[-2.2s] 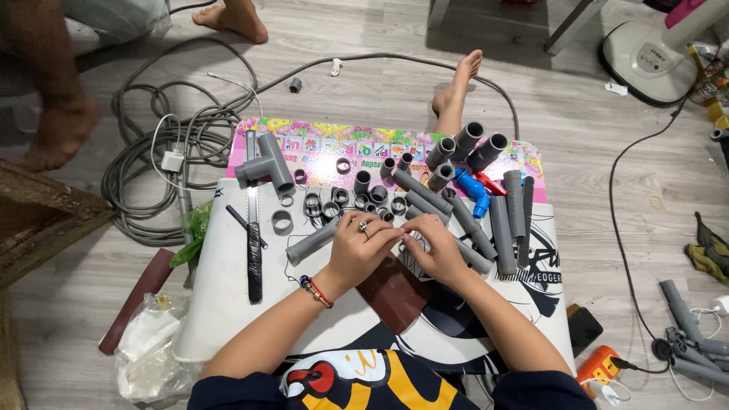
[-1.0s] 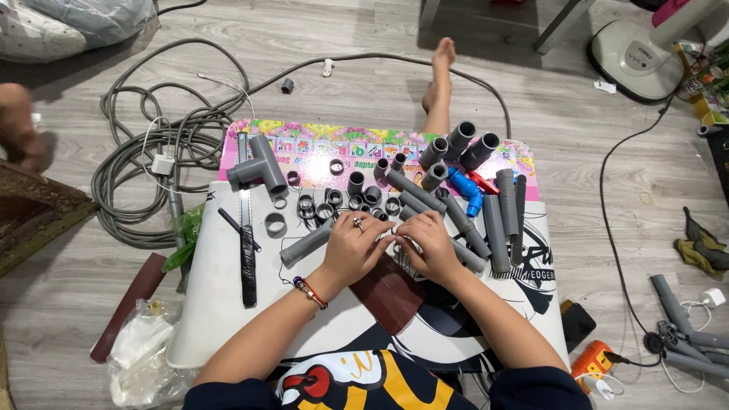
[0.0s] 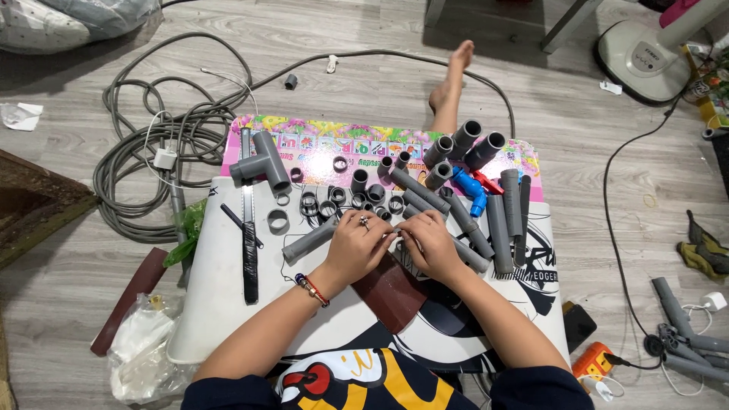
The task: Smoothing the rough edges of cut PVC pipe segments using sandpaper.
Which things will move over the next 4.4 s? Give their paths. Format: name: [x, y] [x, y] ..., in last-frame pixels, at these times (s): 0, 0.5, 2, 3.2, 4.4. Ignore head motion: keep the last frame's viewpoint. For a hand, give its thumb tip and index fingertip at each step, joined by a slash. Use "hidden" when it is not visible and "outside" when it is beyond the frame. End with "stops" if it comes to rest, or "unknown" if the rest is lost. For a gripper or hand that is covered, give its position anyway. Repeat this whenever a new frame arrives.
right hand: [403, 230]/[396, 227] [399, 232]/[394, 229] [397, 238]/[400, 245] [394, 239]/[399, 247] [392, 243]/[398, 252]

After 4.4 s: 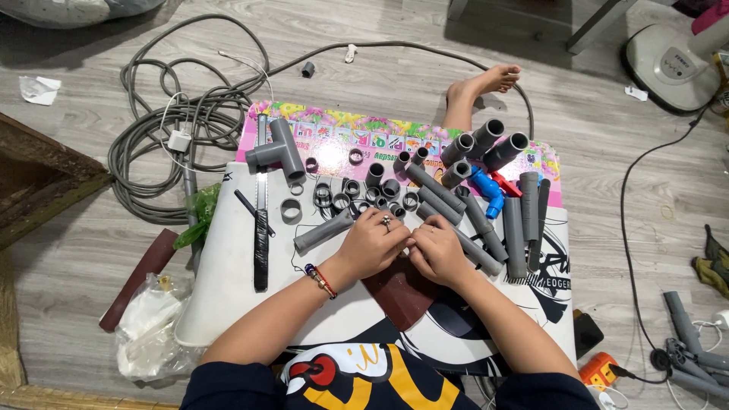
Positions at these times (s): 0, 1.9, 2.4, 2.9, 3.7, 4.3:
left hand: [413, 237]/[405, 237] [417, 237]/[407, 239] [420, 232]/[408, 235] [422, 233]/[409, 236] [419, 231]/[407, 234] [402, 214]/[394, 222]

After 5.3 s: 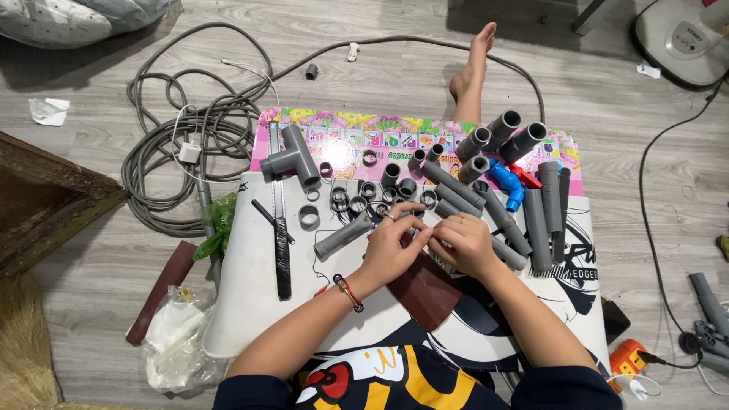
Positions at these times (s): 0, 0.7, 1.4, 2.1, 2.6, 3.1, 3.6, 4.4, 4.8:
dark red sandpaper sheet: [425, 290] [425, 290] [425, 290] [425, 290] [418, 286] [420, 273] stops
tiny gray PVC piece: [432, 231] [432, 229] [428, 226] hidden hidden hidden hidden [426, 248] [428, 242]
left hand: [432, 232]/[428, 234] [431, 234]/[427, 232] [426, 231]/[423, 225] [412, 216]/[422, 217] [409, 287]/[403, 249] [410, 278]/[402, 237] [407, 278]/[399, 239] [427, 263]/[418, 241] [424, 243]/[420, 239]
right hand: [424, 234]/[434, 238] [430, 232]/[431, 236] [431, 223]/[428, 220] [435, 223]/[431, 221] [432, 222]/[431, 225] [422, 239]/[417, 242] [424, 242]/[417, 245] [428, 250]/[428, 254] [430, 243]/[428, 245]

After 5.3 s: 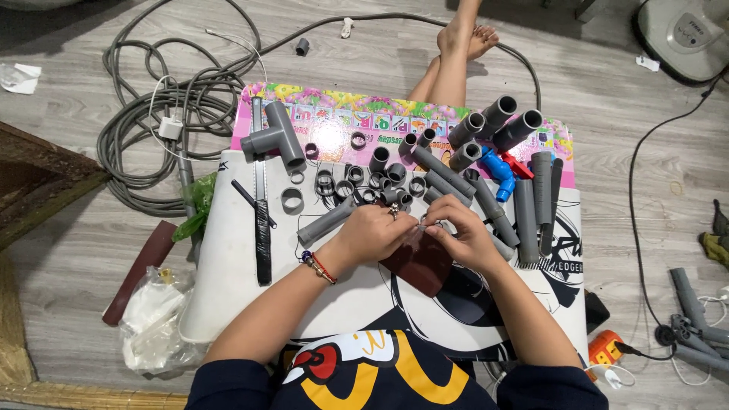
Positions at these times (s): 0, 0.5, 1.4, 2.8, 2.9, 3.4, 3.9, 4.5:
left hand: [413, 229]/[412, 222] [405, 225]/[412, 217] [414, 228]/[410, 218] [401, 259]/[398, 220] [402, 260]/[398, 222] [400, 261]/[397, 224] [401, 260]/[400, 220] [408, 256]/[397, 225]
right hand: [426, 227]/[424, 228] [429, 224]/[421, 225] [419, 229]/[417, 227] [405, 222]/[411, 226] [406, 221]/[412, 229] [406, 223]/[411, 228] stops

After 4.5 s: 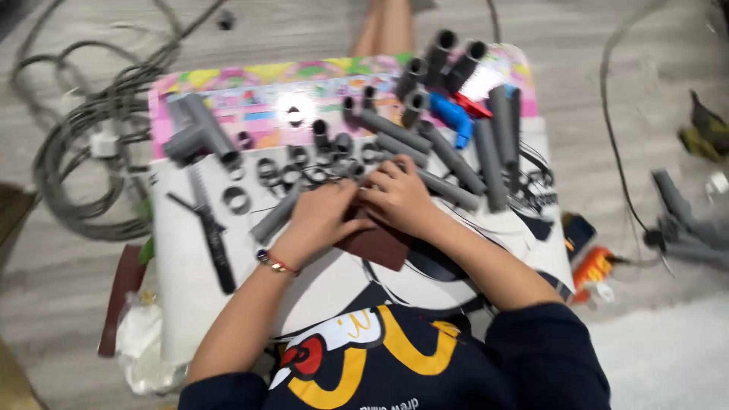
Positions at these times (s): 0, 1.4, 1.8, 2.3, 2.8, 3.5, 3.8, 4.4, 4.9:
left hand: [371, 228]/[354, 199] [369, 220]/[349, 206] [367, 224]/[349, 204] [367, 224]/[350, 197] [368, 224]/[352, 194] [369, 225]/[353, 192] [366, 225]/[351, 192] [366, 203]/[354, 190] [365, 203]/[360, 204]
right hand: [361, 200]/[363, 195] [637, 188]/[641, 189] [363, 209]/[362, 199] [361, 202]/[364, 198] [361, 198]/[359, 204] [356, 202]/[360, 207] [373, 215]/[375, 216] [377, 193]/[373, 193] [378, 193]/[375, 205]

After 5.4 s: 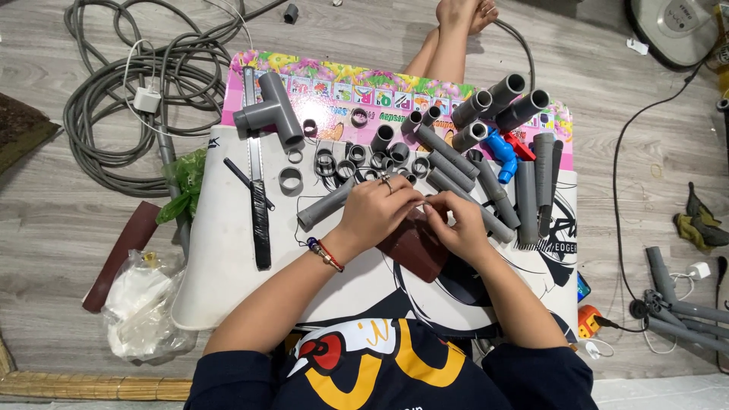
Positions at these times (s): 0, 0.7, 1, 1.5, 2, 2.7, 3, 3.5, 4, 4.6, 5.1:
tiny gray PVC piece: [424, 202] [432, 204] [432, 208] [436, 205] [435, 210] [435, 214] [435, 213] [438, 213] [434, 213] [428, 217] [420, 212]
left hand: [418, 200]/[417, 198] [424, 202]/[426, 201] [425, 205]/[427, 205] [428, 209]/[431, 209] [428, 208]/[432, 198] [426, 209]/[431, 210] [426, 207]/[430, 209] [431, 214]/[434, 207] [426, 209]/[430, 205] [426, 211]/[419, 216] [419, 206]/[412, 213]
right hand: [425, 206]/[425, 201] [430, 207]/[430, 202] [442, 203]/[435, 205] [441, 208]/[439, 209] [439, 209]/[438, 220] [441, 217]/[436, 216] [445, 210]/[435, 215] [441, 214]/[438, 217] [437, 218]/[437, 218] [430, 220]/[427, 217] [421, 212]/[422, 209]

